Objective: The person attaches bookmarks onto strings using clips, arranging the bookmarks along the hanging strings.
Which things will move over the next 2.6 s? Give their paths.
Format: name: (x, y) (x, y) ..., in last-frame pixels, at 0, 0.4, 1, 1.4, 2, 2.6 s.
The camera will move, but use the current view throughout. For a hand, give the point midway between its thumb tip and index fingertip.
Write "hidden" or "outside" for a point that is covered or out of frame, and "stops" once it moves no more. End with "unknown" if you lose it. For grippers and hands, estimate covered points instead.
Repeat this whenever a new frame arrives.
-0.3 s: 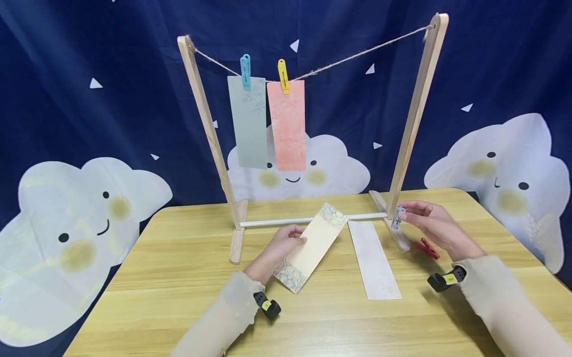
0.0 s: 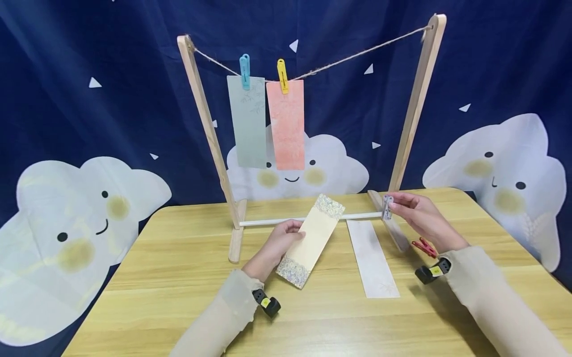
cream bookmark with patterned ends: (311, 241) (312, 231) (316, 213) (318, 200) (320, 166) (323, 145)
grey clip: (387, 207) (376, 194) (362, 166) (356, 147) (341, 96) (340, 40)
left hand: (304, 232) (304, 223) (305, 206) (305, 194) (305, 162) (309, 143)
right hand: (387, 201) (374, 186) (362, 159) (356, 138) (340, 84) (342, 25)

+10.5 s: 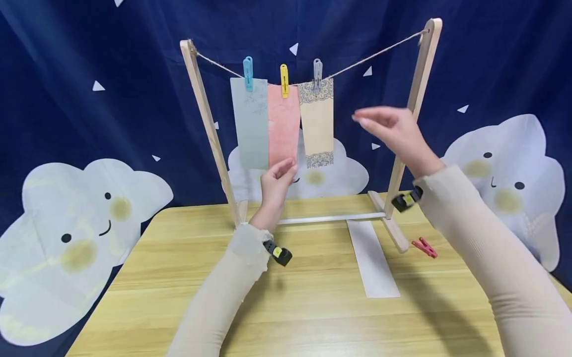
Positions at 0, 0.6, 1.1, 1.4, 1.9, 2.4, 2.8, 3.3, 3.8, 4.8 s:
white bookmark: (372, 258) (372, 258) (372, 258) (372, 258) (372, 258) (373, 256) (365, 257) (362, 257) (360, 255) (357, 245)
red clip: (425, 247) (425, 247) (425, 247) (425, 247) (425, 247) (425, 245) (422, 243) (424, 242) (431, 239) (424, 223)
left hand: (293, 163) (314, 205) (341, 232) (348, 237) (359, 241) (363, 246) (357, 245) (356, 253) (351, 247) (348, 237)
right hand: (357, 117) (404, 206) (411, 230) (419, 232) (427, 239) (422, 242) (418, 244) (420, 242) (432, 234) (424, 218)

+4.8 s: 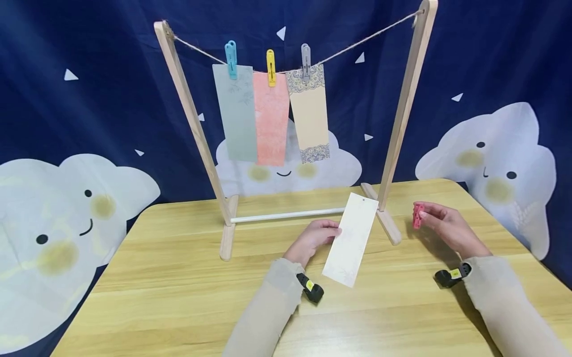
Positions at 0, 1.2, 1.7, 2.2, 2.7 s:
white bookmark: (350, 240) (346, 193) (342, 176) (343, 158) hidden
red clip: (417, 216) (388, 165) (375, 126) (368, 80) hidden
left hand: (340, 232) (332, 189) (327, 172) (328, 155) unknown
right hand: (418, 211) (388, 158) (373, 117) (366, 66) unknown

